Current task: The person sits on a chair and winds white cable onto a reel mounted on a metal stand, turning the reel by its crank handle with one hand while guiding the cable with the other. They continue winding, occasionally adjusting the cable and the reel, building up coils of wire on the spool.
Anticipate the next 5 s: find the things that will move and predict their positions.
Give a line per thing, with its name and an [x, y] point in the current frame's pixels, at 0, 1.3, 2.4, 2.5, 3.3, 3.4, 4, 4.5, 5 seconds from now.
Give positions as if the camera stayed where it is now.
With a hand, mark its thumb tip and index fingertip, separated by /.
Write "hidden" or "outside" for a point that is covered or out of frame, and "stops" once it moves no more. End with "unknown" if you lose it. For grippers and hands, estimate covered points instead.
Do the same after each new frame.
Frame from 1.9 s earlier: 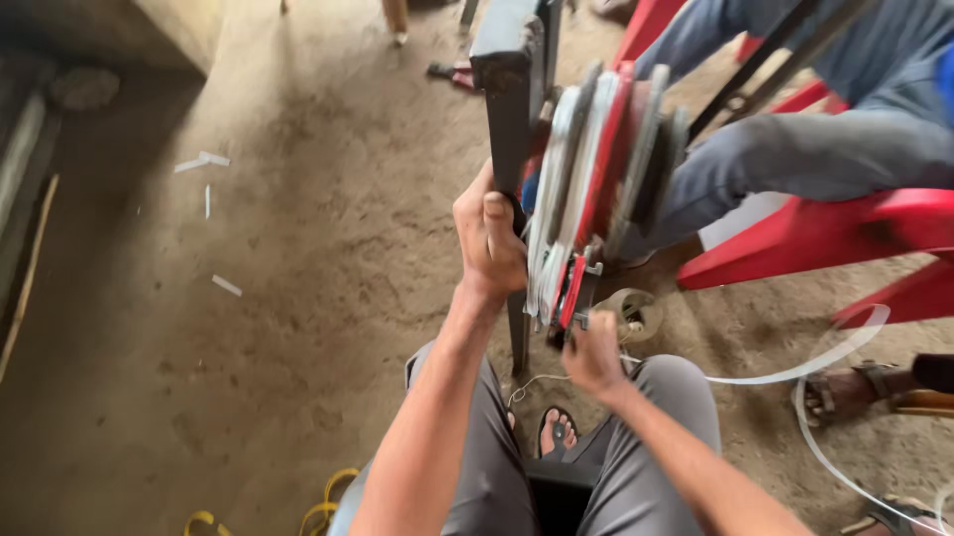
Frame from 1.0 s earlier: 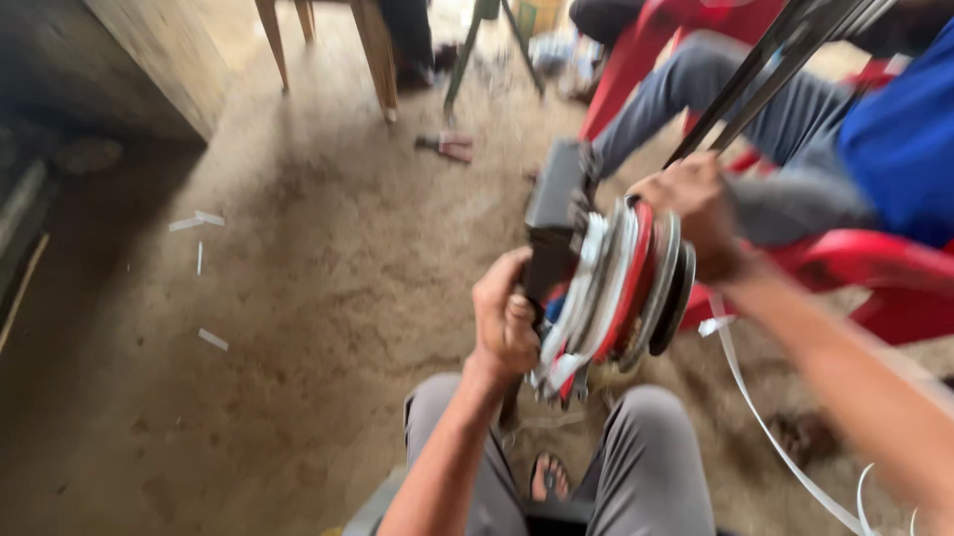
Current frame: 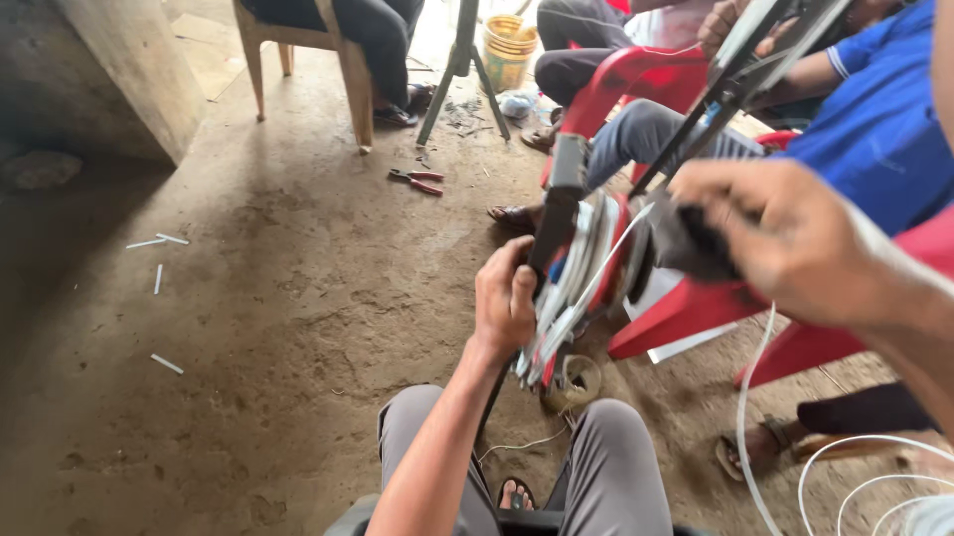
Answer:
metal winding stand with pulley reels: [581, 261] [597, 231] [544, 206] [553, 212] [559, 247] [559, 239] [602, 251] [570, 271] [546, 209]
dark cloth pad: [689, 238] [760, 247] [567, 363] [627, 342] [544, 379] [539, 381] [752, 290] [597, 368] [520, 406]
white cable: [748, 380] [806, 377] [536, 336] [562, 318] [675, 375] [670, 391] [808, 393] [834, 408] [674, 416]
left hand: [528, 260]/[534, 236] [539, 244]/[542, 223] [489, 223]/[500, 210] [496, 229]/[506, 213] [496, 257]/[513, 236] [502, 245]/[516, 228] [548, 258]/[547, 230] [500, 276]/[519, 248] [497, 221]/[512, 207]
right hand: [694, 216]/[679, 221] [762, 225]/[715, 259] [578, 343]/[569, 337] [634, 296]/[616, 293] [536, 357]/[536, 337] [537, 386]/[529, 377] [755, 263]/[736, 283] [577, 272]/[570, 254] [522, 402]/[524, 403]

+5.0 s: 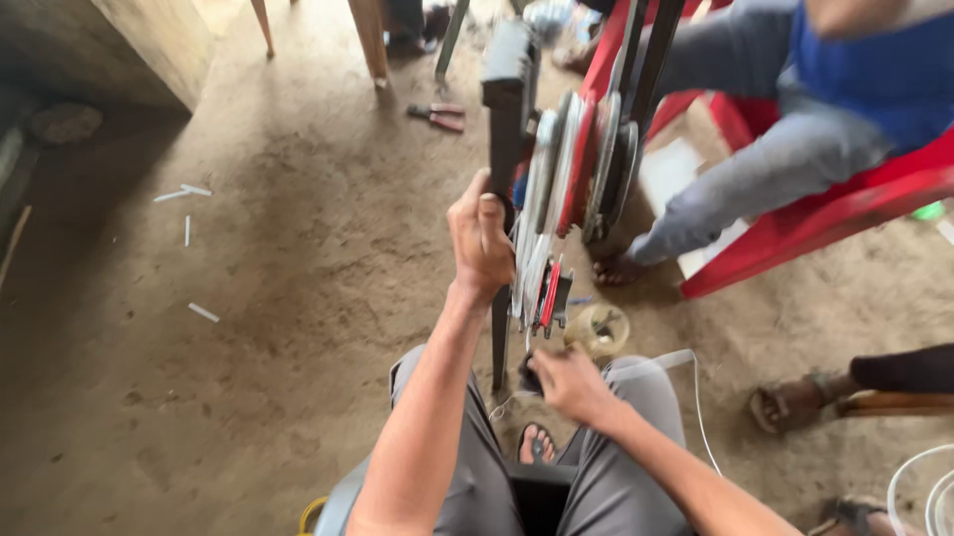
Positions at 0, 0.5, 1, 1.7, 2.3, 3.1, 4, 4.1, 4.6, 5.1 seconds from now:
metal winding stand with pulley reels: [552, 171] [614, 197] [570, 240] [574, 149] [607, 201] [547, 162] [627, 230] [616, 232] [517, 220] [542, 152]
dark cloth pad: [532, 371] [737, 280] [619, 331] [550, 361] [696, 129] [539, 339] [714, 112] [690, 144] [591, 286] [529, 374]
white cable: [696, 387] [812, 428] [789, 150] [810, 415] [780, 337] [700, 349] [899, 311] [834, 339] [759, 385] [841, 403]
left hand: [491, 191]/[514, 167] [539, 214]/[549, 181] [491, 250]/[520, 212] [505, 167]/[522, 148] [536, 215]/[545, 183] [482, 182]/[508, 153] [541, 238]/[554, 201] [528, 247]/[544, 208] [462, 234]/[492, 228] [487, 169]/[507, 173]
right hand: [534, 367]/[536, 367] [741, 249]/[713, 253] [618, 175]/[615, 166] [556, 343]/[549, 333] [714, 117]/[705, 110] [544, 335]/[535, 332] [745, 96]/[727, 93] [691, 131]/[684, 119] [543, 304]/[537, 291] [538, 357]/[534, 344]

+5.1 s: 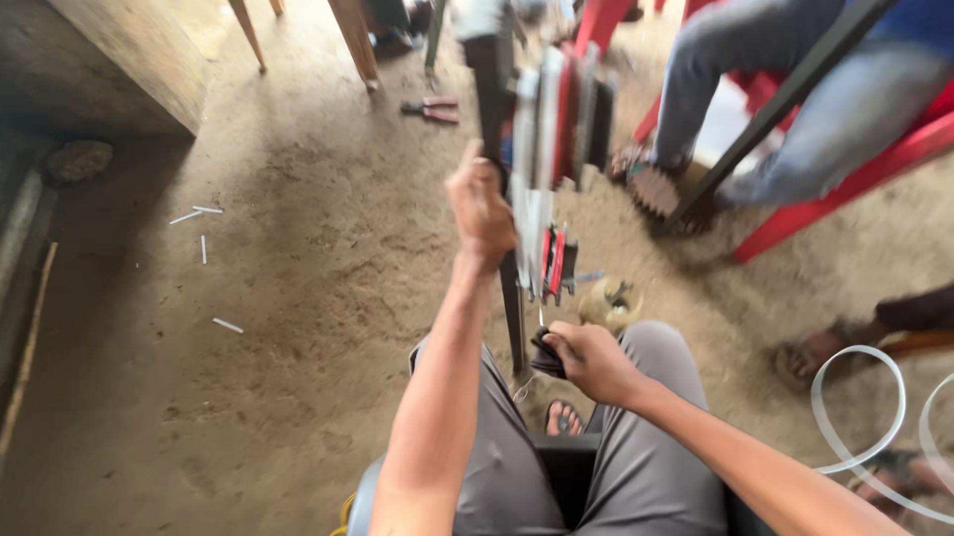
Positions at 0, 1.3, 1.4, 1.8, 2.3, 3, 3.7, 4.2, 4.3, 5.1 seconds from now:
metal winding stand with pulley reels: [537, 134] [547, 141] [547, 130] [598, 117] [613, 198] [527, 134] [605, 181] [510, 217] [498, 197] [477, 170]
dark cloth pad: [547, 353] [546, 319] [546, 317] [609, 340] [649, 99] [543, 329] [694, 38] [571, 232] [560, 250] [541, 315]
white cable: [857, 350] [722, 309] [715, 323] [902, 407] [788, 270] [887, 399] [899, 206] outside outside [788, 419]
left hand: [484, 156]/[505, 158] [480, 167]/[505, 137] [487, 152]/[510, 132] [528, 151]/[538, 131] [519, 221]/[534, 178] [467, 161]/[495, 126] [535, 200]/[542, 167] [454, 224]/[494, 207] [444, 217]/[483, 203] [417, 206]/[454, 171]
right hand: [554, 336]/[549, 323] [552, 298]/[546, 291] [547, 305]/[545, 299] [616, 314]/[605, 311] [656, 98]/[652, 85] [545, 322]/[546, 320] [743, 38]/[703, 24] [562, 240]/[566, 235] [553, 246]/[556, 242] [519, 279]/[510, 258]

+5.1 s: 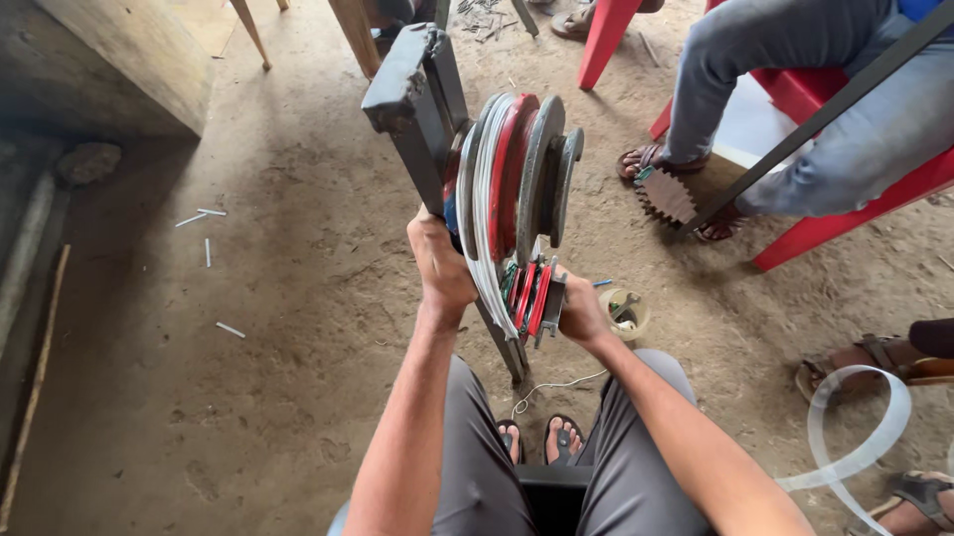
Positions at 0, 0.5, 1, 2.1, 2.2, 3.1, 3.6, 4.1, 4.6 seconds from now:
metal winding stand with pulley reels: [492, 182] [528, 145] [605, 215] [509, 193] [516, 182] [566, 241] [543, 242] [555, 210] [658, 231]
dark cloth pad: [560, 334] [545, 383] [731, 81] [541, 350] [536, 357] [628, 113] [578, 282] [557, 356] [882, 474]
white cable: [842, 465] [808, 479] [775, 363] [724, 412] [730, 444] [738, 340] [672, 393] [746, 388] [700, 375]
left hand: [424, 224]/[467, 181] [466, 188]/[496, 164] [503, 248]/[519, 203] [437, 240]/[477, 185] [443, 226]/[481, 178] [471, 271]/[498, 213] [446, 269]/[493, 216] [483, 232]/[510, 193] [559, 254]/[561, 210]
right hand: [537, 294]/[528, 271] [550, 366]/[542, 358] [765, 36]/[724, 53] [540, 338]/[537, 333] [540, 349]/[540, 345] [658, 106]/[655, 86] [568, 269]/[560, 254] [558, 353]/[551, 346] [852, 405]/[816, 366]

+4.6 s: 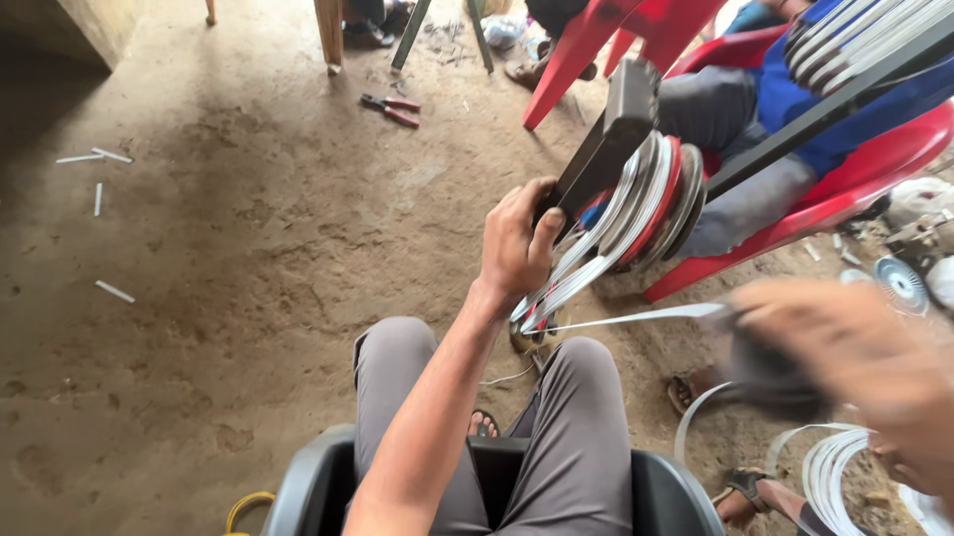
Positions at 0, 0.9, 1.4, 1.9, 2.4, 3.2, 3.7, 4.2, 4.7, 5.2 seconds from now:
metal winding stand with pulley reels: [634, 205] [545, 163] [508, 144] [504, 159] [513, 222] [573, 227] [568, 171] [555, 133] [578, 196] [533, 147]
dark cloth pad: [775, 372] [587, 215] [561, 222] [542, 229] [560, 240] hidden hidden [507, 344] [695, 93] [567, 250]
white cable: [656, 314] [608, 335] [734, 322] [551, 191] [759, 329] [759, 318] [693, 382] [632, 369] [746, 273] [645, 342]
left hand: [558, 211]/[554, 185] [491, 164]/[503, 154] [451, 156]/[477, 134] [455, 163]/[473, 136] [477, 202]/[494, 153] [555, 127]/[571, 95] [551, 58]/[568, 52] outside/[561, 11] [575, 64]/[591, 57] [511, 37]/[524, 51]
right hand: [762, 323]/[735, 306] [575, 216]/[574, 196] [568, 216]/[578, 207] [558, 216]/[556, 212] [555, 231]/[551, 214] [553, 242]/[556, 220] [513, 261]/[516, 252] [524, 337]/[514, 321] [714, 91]/[682, 96] [499, 278]/[500, 268]

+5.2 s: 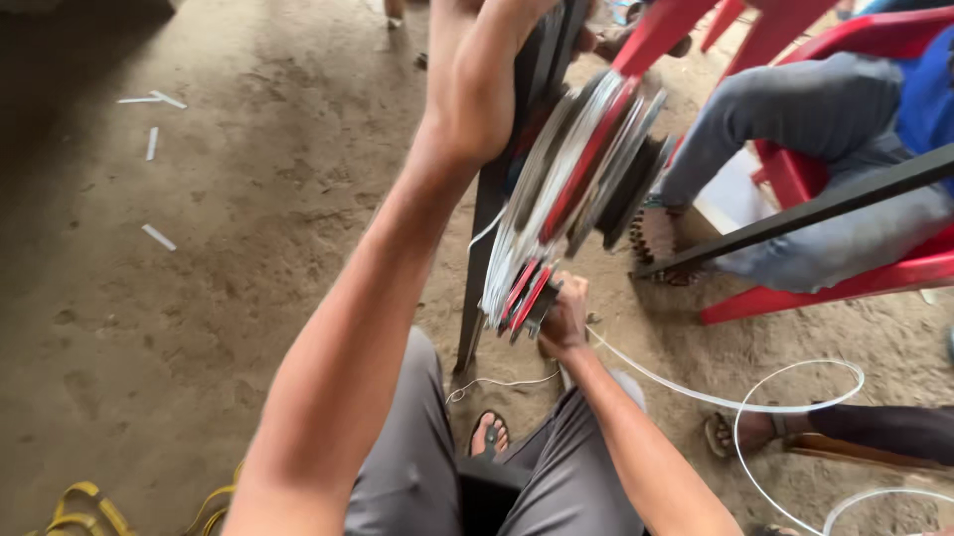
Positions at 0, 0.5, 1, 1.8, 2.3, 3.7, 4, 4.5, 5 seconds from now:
metal winding stand with pulley reels: [566, 164] [588, 192] [612, 222] [605, 145] [650, 252] [636, 234] [628, 179] [617, 172] [608, 165]
dark cloth pad: [603, 281] [522, 343] [913, 173] [517, 360] [895, 133] [820, 157] [840, 96] [680, 288] [574, 415]
white cable: [686, 390] [664, 362] [765, 467] [672, 425] [856, 439] [850, 453] [769, 347] [679, 318] [543, 364]
right hand: [528, 284]/[531, 274] [527, 343]/[524, 326] [889, 204]/[815, 183] [531, 355]/[528, 341] [892, 155]/[858, 116] [870, 151]/[825, 131] [815, 138]/[804, 95] [574, 269]/[575, 259] [585, 420]/[570, 387]

